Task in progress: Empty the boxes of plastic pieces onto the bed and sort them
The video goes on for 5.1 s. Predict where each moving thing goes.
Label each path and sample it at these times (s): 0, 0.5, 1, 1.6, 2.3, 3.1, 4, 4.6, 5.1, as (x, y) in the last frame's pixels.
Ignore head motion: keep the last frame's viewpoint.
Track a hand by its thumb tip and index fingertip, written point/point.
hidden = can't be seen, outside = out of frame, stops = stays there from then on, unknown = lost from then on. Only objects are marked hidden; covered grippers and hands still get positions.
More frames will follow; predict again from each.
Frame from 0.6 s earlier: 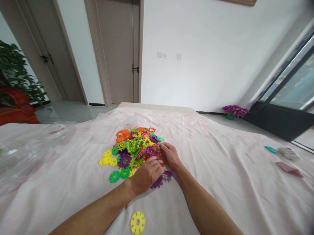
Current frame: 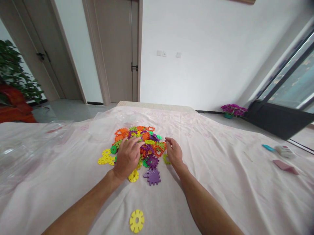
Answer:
pile of colorful plastic pieces: (137, 150) (138, 153) (138, 153) (138, 155) (134, 149) (132, 149) (129, 146) (127, 148) (127, 148)
yellow plastic gear disc: (137, 221) (137, 221) (137, 221) (137, 221) (137, 221) (134, 187) hidden hidden hidden
solid purple toothed square: (154, 177) (154, 177) (154, 177) (160, 181) (136, 150) (128, 150) hidden hidden hidden
left hand: (138, 149)/(145, 143) (129, 142)/(130, 137) (154, 180)/(158, 158) (156, 229)/(170, 192) (131, 154)/(137, 144) (121, 145)/(123, 141) (137, 163)/(137, 145) (145, 156)/(144, 139) (146, 149)/(145, 139)
right hand: (167, 142)/(164, 139) (157, 145)/(154, 141) (161, 144)/(156, 141) (162, 143)/(157, 144) (152, 152)/(149, 151) (133, 195)/(124, 184) (150, 157)/(152, 142) (151, 155)/(150, 142) (147, 152)/(148, 142)

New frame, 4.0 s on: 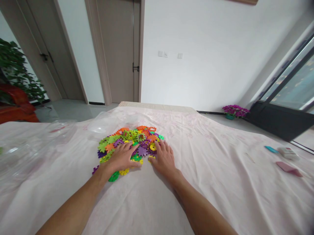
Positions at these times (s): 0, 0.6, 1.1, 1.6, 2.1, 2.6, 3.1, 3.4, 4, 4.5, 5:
pile of colorful plastic pieces: (130, 146) (129, 148) (128, 148) (132, 152) (130, 153) (131, 153) (134, 151) stops
left hand: (139, 163)/(138, 145) (146, 156)/(146, 140) (147, 149)/(147, 139) (132, 140)/(131, 134) (116, 137)/(114, 134) (120, 137)/(120, 134) (141, 148)/(141, 137) (142, 166)/(148, 144) (140, 158)/(143, 144) (139, 177)/(145, 150) (137, 172)/(145, 150)
right hand: (151, 157)/(154, 143) (153, 155)/(152, 143) (149, 152)/(149, 143) (148, 152)/(147, 145) (143, 160)/(147, 143) (146, 161)/(146, 145) (146, 159)/(148, 144) (148, 156)/(150, 142) stops

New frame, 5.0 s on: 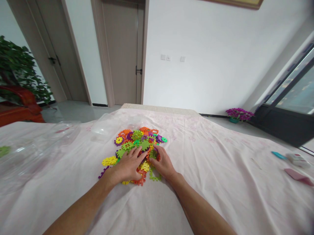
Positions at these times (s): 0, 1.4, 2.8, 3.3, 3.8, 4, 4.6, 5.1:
left hand: (139, 175)/(147, 152) (140, 162)/(147, 150) (141, 161)/(146, 150) (141, 160)/(146, 149) (142, 160)/(146, 149) (141, 160)/(146, 149) (137, 156)/(143, 146) (135, 149)/(136, 146)

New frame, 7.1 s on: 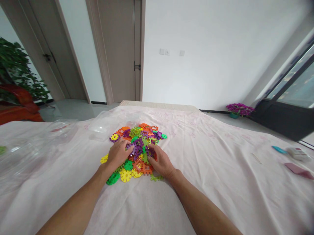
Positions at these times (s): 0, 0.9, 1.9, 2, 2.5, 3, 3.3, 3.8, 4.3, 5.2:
left hand: (133, 146)/(131, 145) (130, 144)/(129, 141) (124, 139)/(124, 140) (124, 139)/(125, 140) (121, 137)/(126, 140) (122, 137)/(126, 140) (125, 141)/(127, 143) unknown

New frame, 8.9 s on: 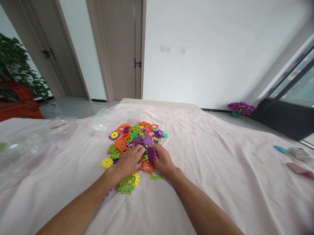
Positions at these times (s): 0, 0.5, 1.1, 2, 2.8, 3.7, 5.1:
left hand: (139, 160)/(146, 154) (139, 159)/(142, 156) (129, 145)/(135, 143) (145, 161)/(147, 159) (146, 160)/(149, 149) (146, 161)/(148, 151) (144, 155)/(144, 153)
right hand: (154, 155)/(148, 148) (154, 156)/(148, 149) (156, 152)/(152, 146) (157, 150)/(154, 145) (156, 151)/(152, 146) stops

